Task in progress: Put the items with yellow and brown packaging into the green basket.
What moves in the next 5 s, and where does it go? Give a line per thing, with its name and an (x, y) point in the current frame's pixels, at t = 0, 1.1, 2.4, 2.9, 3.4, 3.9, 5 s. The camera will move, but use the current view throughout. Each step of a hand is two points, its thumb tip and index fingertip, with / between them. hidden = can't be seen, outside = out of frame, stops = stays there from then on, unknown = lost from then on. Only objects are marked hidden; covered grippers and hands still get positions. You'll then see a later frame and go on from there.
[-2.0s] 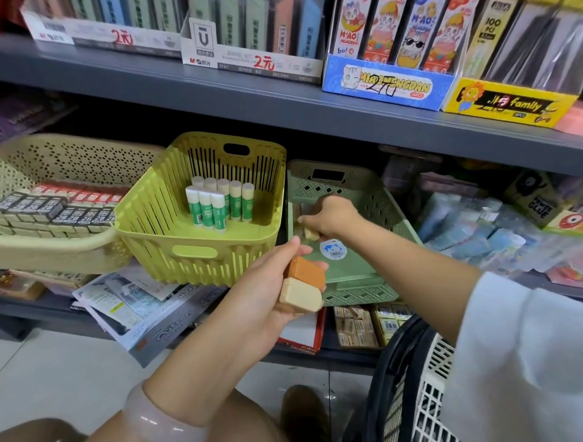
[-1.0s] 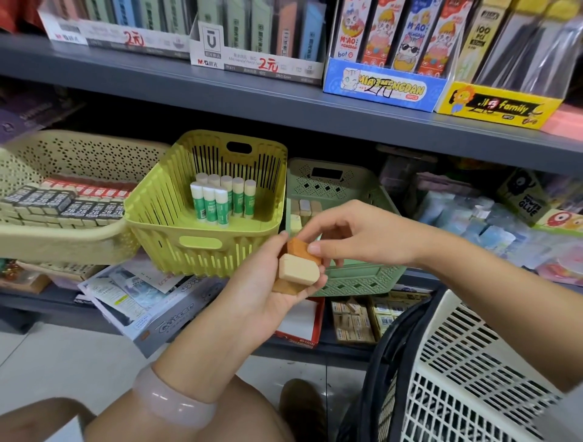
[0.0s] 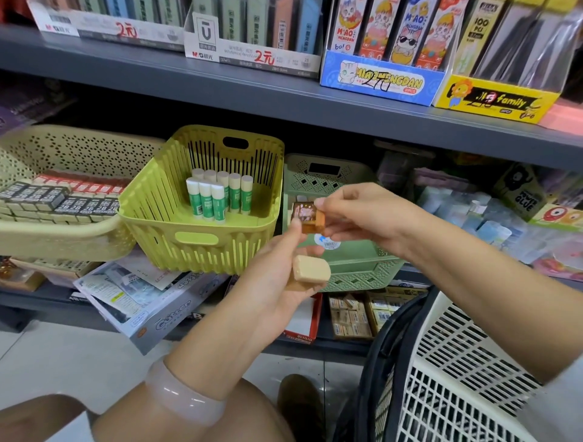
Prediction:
small orange-capped brown box: (308, 217) hidden hidden hidden (294, 234) stops
small beige-capped box: (310, 272) (300, 256) (322, 207) stops
small yellow-capped box: hidden hidden hidden hidden outside hidden (518, 379)
left hand: (303, 216)/(317, 232) (292, 210)/(320, 222) (297, 234)/(312, 224) (303, 234)/(321, 225) (488, 390)/(502, 396) (457, 406)/(464, 415) (435, 327)/(453, 341)
right hand: (310, 202)/(321, 211) (304, 243)/(293, 240) (329, 200)/(325, 203) (340, 193)/(334, 196) (474, 371)/(458, 368) outside (425, 408)/(421, 305)

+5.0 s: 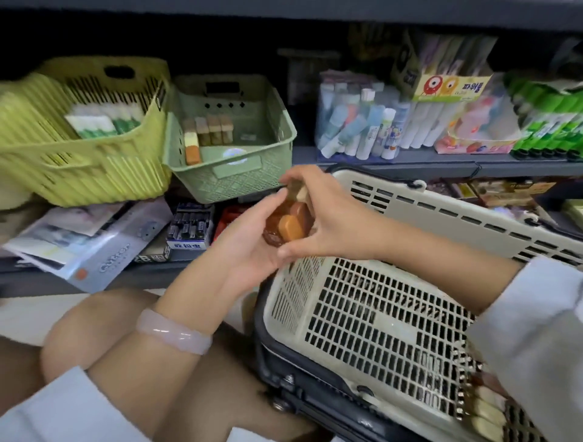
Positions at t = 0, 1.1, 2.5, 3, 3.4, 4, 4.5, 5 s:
small yellow-capped box: (296, 189) hidden hidden (198, 135) stops
small yellow-capped box: (302, 198) (106, 109) (119, 120) (187, 105) (211, 136) stops
small dark brown box: (299, 213) (84, 117) (92, 129) (102, 132) (107, 138) (122, 139) (164, 117) (194, 149)
small orange-capped brown box: (285, 229) (65, 130) (75, 146) (89, 148) (92, 154) (88, 155) (117, 164) (124, 158)
left hand: (288, 189)/(304, 198) (138, 129)/(165, 139) (137, 132)/(156, 132) (134, 129)/(154, 138) (122, 128)/(156, 145) (120, 126)/(146, 137) (114, 123)/(160, 148) (137, 144)/(159, 147)
right hand: (272, 248)/(275, 173) (212, 143)/(211, 148) (137, 113)/(159, 139) (192, 100)/(197, 96) (208, 125)/(220, 132) (140, 124)/(162, 150) (175, 109)/(181, 113) (199, 141)/(201, 144)

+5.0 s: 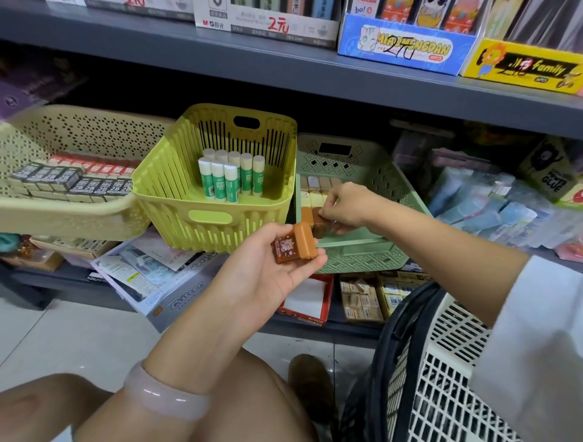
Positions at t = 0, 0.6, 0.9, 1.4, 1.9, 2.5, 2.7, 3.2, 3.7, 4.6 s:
small orange-capped brown box: (294, 244) (311, 229) (340, 212) (334, 218) stops
small dark brown box: hidden hidden hidden hidden outside hidden hidden hidden (537, 345) (347, 220)
small beige-capped box: hidden hidden hidden hidden outside hidden hidden hidden outside (361, 249)
small yellow-capped box: hidden hidden hidden hidden outside outside outside outside outside (362, 272)
small yellow-capped box: hidden hidden hidden hidden outside outside outside outside outside (353, 294)
left hand: (296, 223)/(310, 226) (307, 222)/(311, 213) (306, 237)/(324, 233) (314, 243)/(334, 240) (523, 400)/(545, 414) (486, 431)/(481, 430) (482, 429)/(475, 425) (484, 419)/(481, 417) (457, 311)/(497, 339) (315, 227)/(337, 234)
right hand: (321, 210)/(325, 214) (307, 208)/(318, 223) (337, 199)/(347, 208) (352, 197)/(354, 208) (526, 386)/(525, 398) outside outside outside (480, 346)/(469, 288) (344, 213)/(349, 215)

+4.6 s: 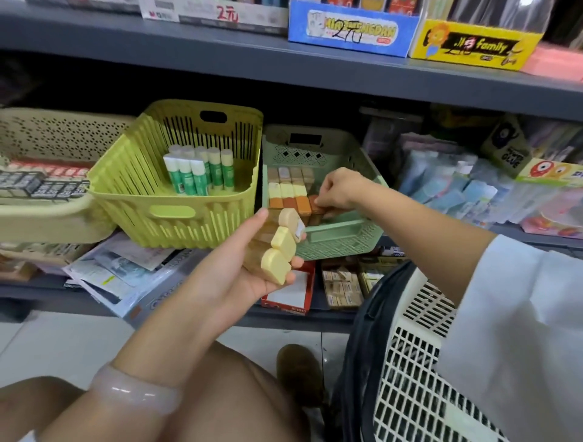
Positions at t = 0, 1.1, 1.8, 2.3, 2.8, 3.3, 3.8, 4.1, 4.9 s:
small beige-capped box: (286, 223) (334, 176) hidden hidden hidden hidden hidden hidden (318, 176)
small yellow-capped box: (278, 242) (278, 204) (278, 200) (276, 190) (290, 170) (312, 189) stops
small yellow-capped box: (269, 264) (270, 224) (270, 223) (268, 224) (270, 223) (273, 222) (276, 213) (314, 164) (324, 191)
left hand: (273, 213)/(299, 220) (278, 194)/(300, 203) (269, 182)/(298, 200) (263, 179)/(296, 196) (276, 183)/(290, 200) (287, 202)/(293, 202) (265, 181)/(301, 202) (288, 198)/(304, 195) (308, 219)/(330, 220)
right hand: (314, 201)/(320, 202) (331, 168)/(341, 169) (289, 166)/(284, 174) (293, 200)/(275, 181) (299, 167)/(291, 160) (311, 178)/(318, 187) (269, 199)/(286, 219) (312, 159)/(315, 163) (334, 171)/(328, 178)

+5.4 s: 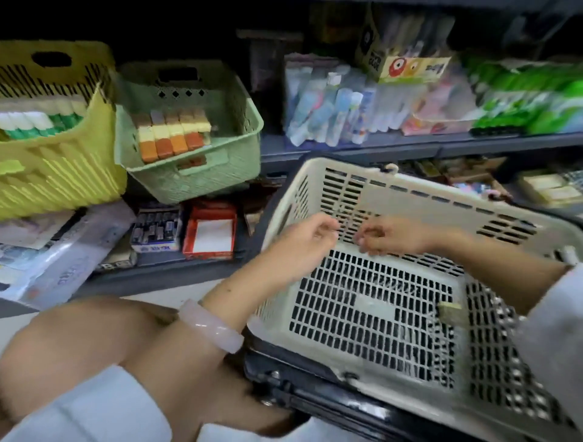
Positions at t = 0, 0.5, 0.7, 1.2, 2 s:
small yellow-capped box: (451, 314) (413, 287) (403, 280) (261, 120) (170, 104)
left hand: (337, 231)/(344, 228) (338, 251)/(345, 252) (340, 245)/(344, 244) (240, 131)/(268, 136) (117, 138)/(137, 129)
right hand: (359, 241)/(353, 243) (451, 318)/(427, 291) (395, 287)/(391, 270) (249, 143)/(246, 131) (206, 107)/(222, 121)

